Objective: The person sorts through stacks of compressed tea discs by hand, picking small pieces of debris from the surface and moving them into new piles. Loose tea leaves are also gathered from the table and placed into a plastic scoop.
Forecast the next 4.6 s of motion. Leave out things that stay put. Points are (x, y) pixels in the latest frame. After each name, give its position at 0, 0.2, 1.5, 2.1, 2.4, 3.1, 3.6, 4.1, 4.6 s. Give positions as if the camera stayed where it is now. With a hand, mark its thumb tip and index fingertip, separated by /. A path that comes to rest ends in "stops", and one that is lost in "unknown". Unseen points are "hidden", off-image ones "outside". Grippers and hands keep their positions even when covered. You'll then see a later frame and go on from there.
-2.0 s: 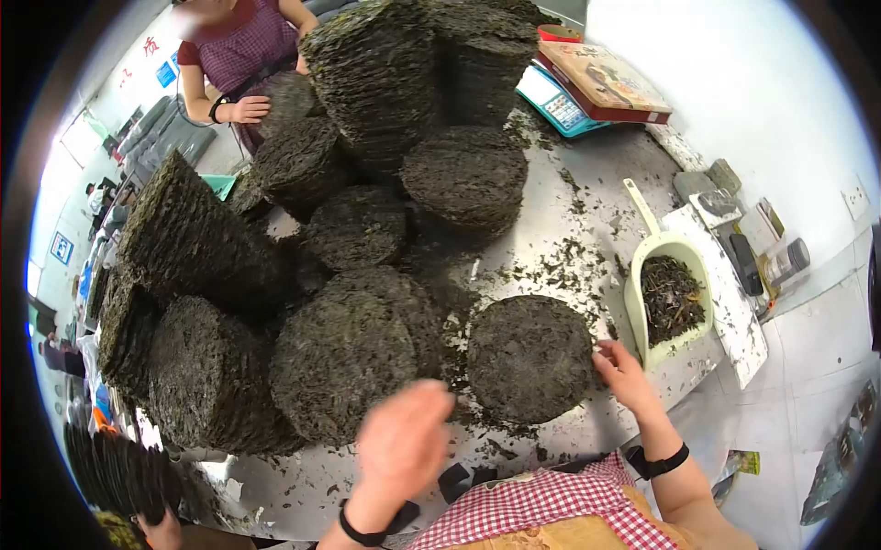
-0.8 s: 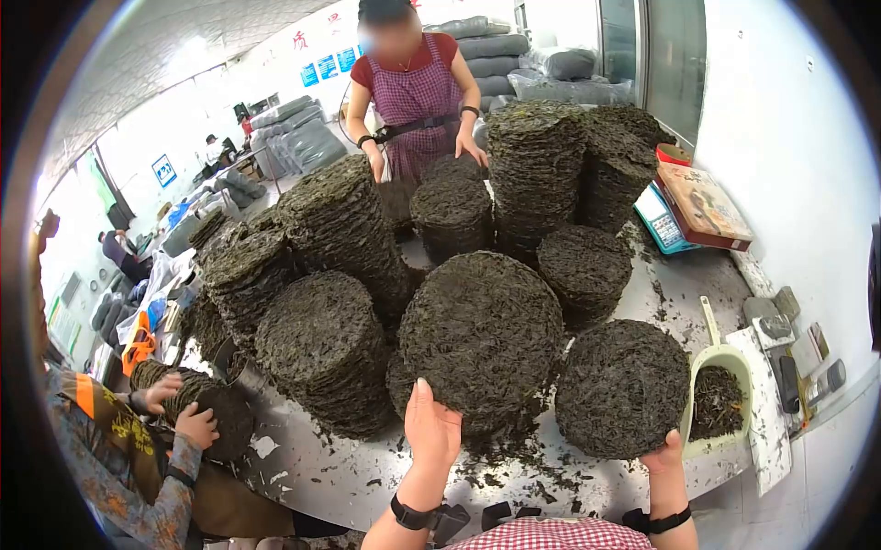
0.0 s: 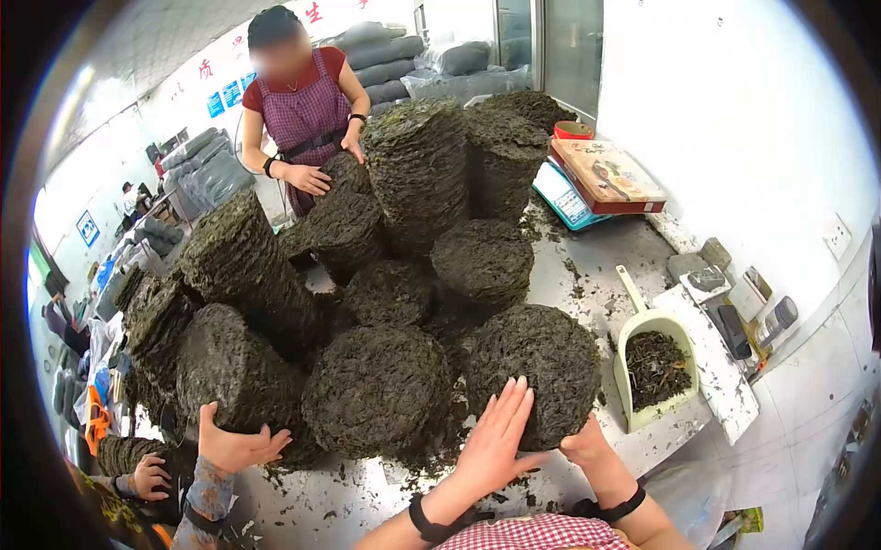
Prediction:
dark tea disc: (533, 374) (537, 376) (375, 364) (383, 387) (384, 386) (384, 388) (385, 378) stops
dark tea disc: hidden hidden (544, 374) (511, 415) stops
left hand: (544, 456)/(528, 392) (535, 442)/(527, 391) (292, 402)/(302, 381) (413, 436)/(399, 407) (415, 446)/(401, 414) (416, 448)/(402, 415) (400, 433)/(391, 401) (522, 473)/(528, 456) (531, 462)/(517, 419)
right hand: (562, 442)/(551, 388) (568, 429)/(556, 385) (596, 422)/(570, 384) (571, 409)/(576, 386) (454, 368)/(453, 360) (435, 351)/(439, 347) (674, 350)/(673, 351) (548, 463)/(541, 465) (562, 419)/(557, 410)

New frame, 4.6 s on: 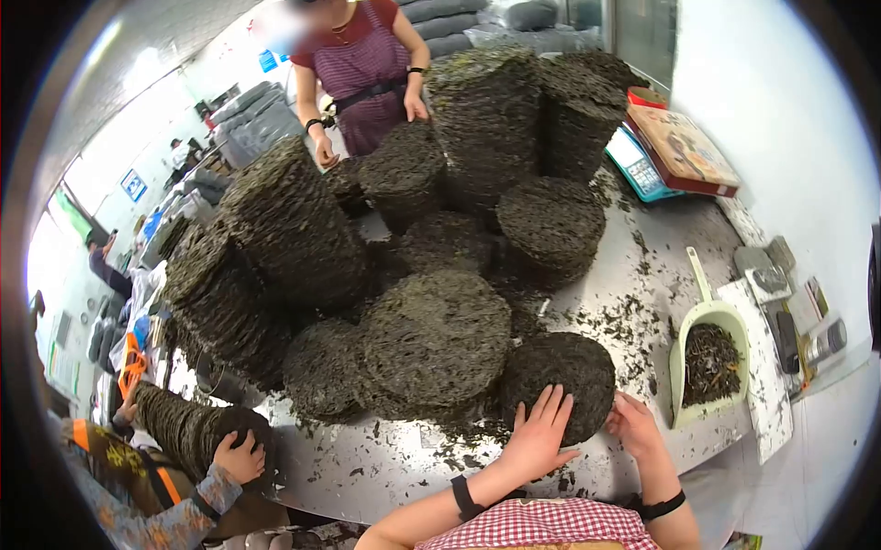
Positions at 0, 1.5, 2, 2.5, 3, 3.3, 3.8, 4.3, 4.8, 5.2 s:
tall stack of tea discs: (435, 355) (435, 355) (435, 355) (435, 355) (466, 346) (540, 351) (543, 349) (545, 344) (541, 353) (556, 358)
dark tea disc: (557, 386) (607, 347) (447, 296) (431, 326) hidden hidden hidden hidden hidden hidden
dark tea disc: hidden (626, 375) (630, 338) (588, 273) (484, 336) hidden hidden hidden hidden hidden
left hand: (574, 447)/(568, 399) (575, 414)/(587, 365) (363, 344)/(374, 318) (326, 404)/(309, 382) (379, 371)/(395, 366) (477, 373)/(447, 351) (474, 373)/(440, 365) (483, 414)/(463, 365) (474, 401)/(458, 363) (459, 391)/(451, 350)
right hand: (613, 405)/(608, 393) (654, 396)/(631, 356) (669, 382)/(658, 349) (624, 329)/(640, 284) (493, 426)/(511, 364) (590, 396)/(643, 346) (594, 381)/(645, 332) (588, 369)/(632, 328) (587, 404)/(626, 353) (662, 351)/(649, 329)

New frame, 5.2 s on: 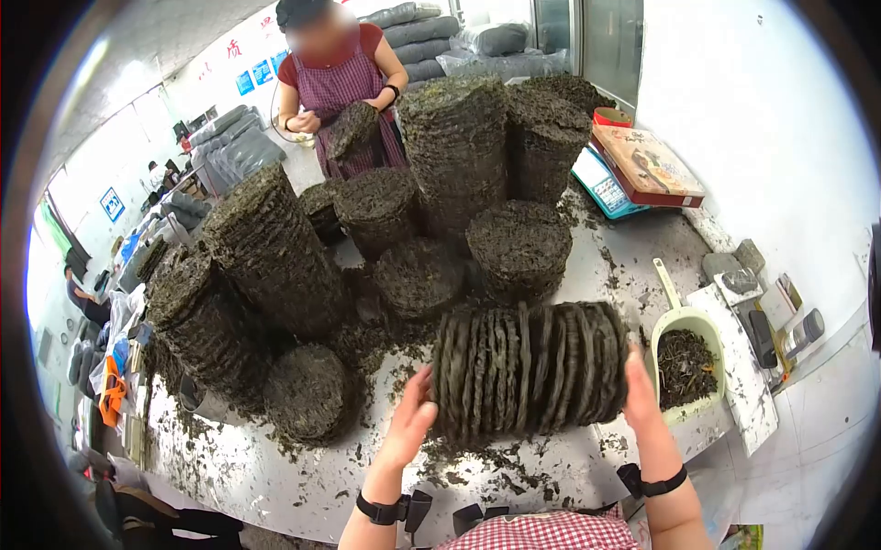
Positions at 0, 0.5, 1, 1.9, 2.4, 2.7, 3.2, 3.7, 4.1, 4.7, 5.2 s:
tall stack of tea discs: (529, 371) (509, 380) (505, 377) (381, 364) (253, 354) (262, 356) stops
short stack of tea discs: (418, 279) (418, 279) (418, 279) (418, 279) (418, 279) (418, 279) (418, 279) (418, 279) (403, 276) (511, 241) hidden
medium stack of tea discs: (518, 250) (518, 250) (518, 250) (518, 250) (518, 250) (518, 250) (518, 250) (518, 250) (518, 250) (512, 260) (531, 376)
green-flecked tea disc: hidden hidden hidden hidden hidden hidden hidden (421, 267) (404, 267) (515, 230) (530, 376)
left hand: (437, 404)/(427, 368) (450, 425)/(426, 394) (449, 426)/(421, 388) (366, 423)/(350, 416) (286, 431)/(294, 423) (324, 499)/(291, 487) (506, 505)/(534, 484) (406, 287)/(396, 303) (380, 292)/(379, 301) (462, 247)/(463, 252) (450, 377)/(421, 332)
right hand: (631, 356)/(618, 338) (570, 401)/(586, 362) (560, 401)/(578, 361) (453, 420)/(453, 340) (269, 393)/(231, 356) (335, 435)/(301, 388) (550, 482)/(574, 431) (422, 375)/(432, 340) (567, 281)/(561, 289) (570, 288)/(562, 282) (568, 461)/(565, 443)

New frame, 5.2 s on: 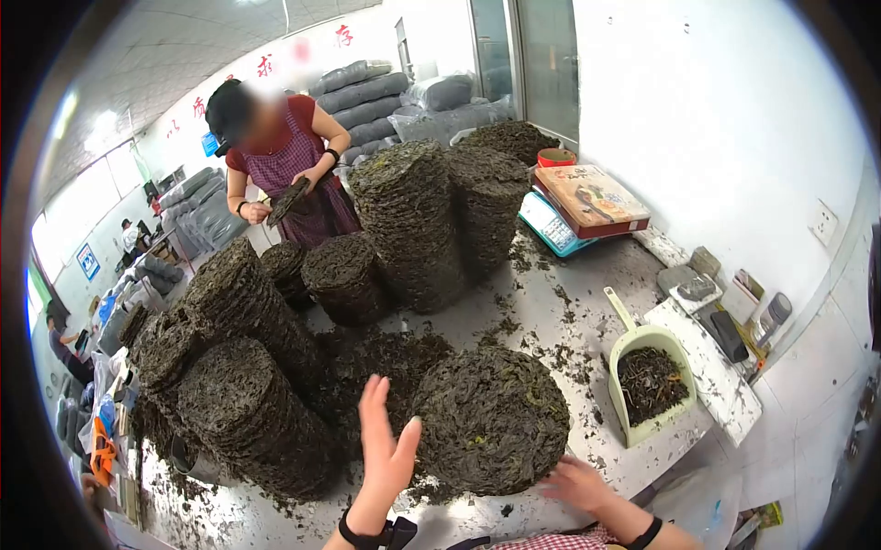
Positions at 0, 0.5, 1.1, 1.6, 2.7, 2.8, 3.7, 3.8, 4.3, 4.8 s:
green-flecked tea disc: (491, 417) (491, 417) (509, 399) (503, 388) (525, 362) (523, 364) (637, 313) (639, 315) (631, 316) (639, 319)
left hand: (413, 421)/(384, 386) (264, 517)/(282, 511) (467, 438)/(430, 396) (459, 392)/(425, 351) (506, 359)/(514, 344) (509, 360)/(516, 344) (634, 312)/(628, 307) (638, 310)/(633, 305) (624, 307)/(617, 303) (634, 314)/(617, 306)
right hand: (546, 486)/(541, 471) (498, 482)/(488, 456) (541, 466)/(531, 441) (624, 406)/(634, 383) (587, 372)/(589, 348) (591, 372)/(591, 353) (671, 339)/(676, 335) (671, 338)/(676, 338) (681, 340)/(674, 340) (688, 346)/(677, 332)

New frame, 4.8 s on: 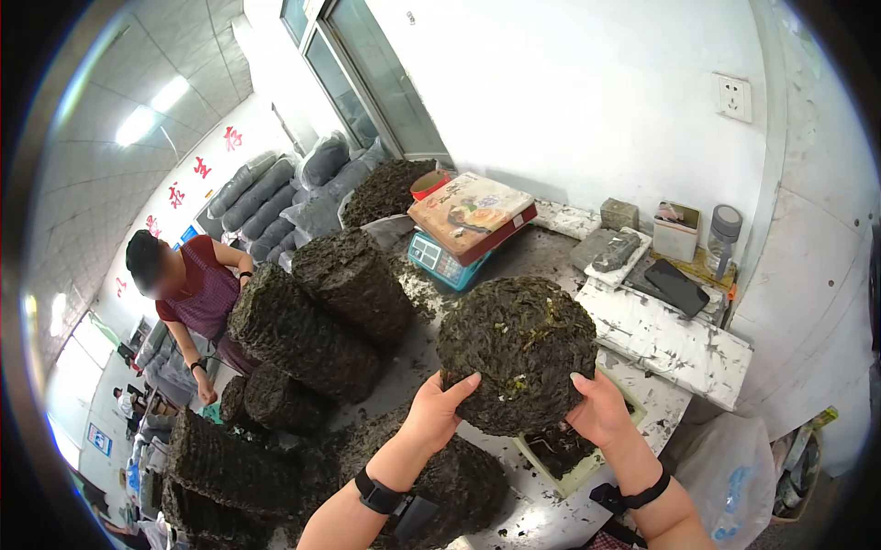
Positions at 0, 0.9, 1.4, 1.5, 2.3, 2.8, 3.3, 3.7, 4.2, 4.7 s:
green-flecked tea disc: (516, 355) (547, 345) (543, 346) (543, 346) (529, 351) (520, 350) (285, 415) outside (347, 549) (347, 549)
dark tea disc: hidden hidden hidden hidden hidden hidden (392, 485) (392, 485) (392, 485) (373, 479)
left hand: (477, 374)/(469, 363) (509, 385)/(470, 332) (508, 391)/(459, 345) (506, 392)/(457, 346) (464, 383)/(445, 361) (447, 394)/(431, 365) (252, 476)/(250, 448) outside outside (365, 545)/(355, 512)
right hand: (576, 374)/(564, 355) (599, 375)/(598, 347) (597, 381)/(592, 355) (598, 381)/(591, 354) (617, 396)/(606, 363) (585, 396)/(604, 354) (548, 444)/(543, 427) outside outside (429, 461)/(426, 439)

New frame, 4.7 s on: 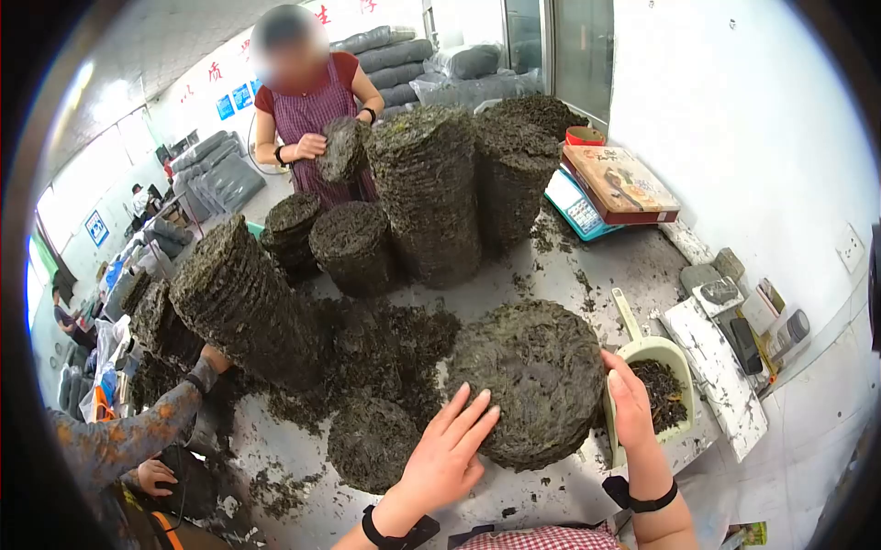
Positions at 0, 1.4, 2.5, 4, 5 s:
dark tea disc: (526, 377) (377, 341) (388, 439) hidden hidden
dark tea disc: hidden (520, 400) (529, 404) (646, 299) (653, 305)
left hand: (470, 456)/(496, 411) (339, 388)/(346, 393) (470, 425)/(450, 383) (631, 338)/(622, 321) (637, 328)/(628, 321)
right hand: (613, 376)/(601, 355) (563, 410)/(584, 360) (568, 409)/(595, 370) (674, 362)/(675, 347) (691, 376)/(687, 372)

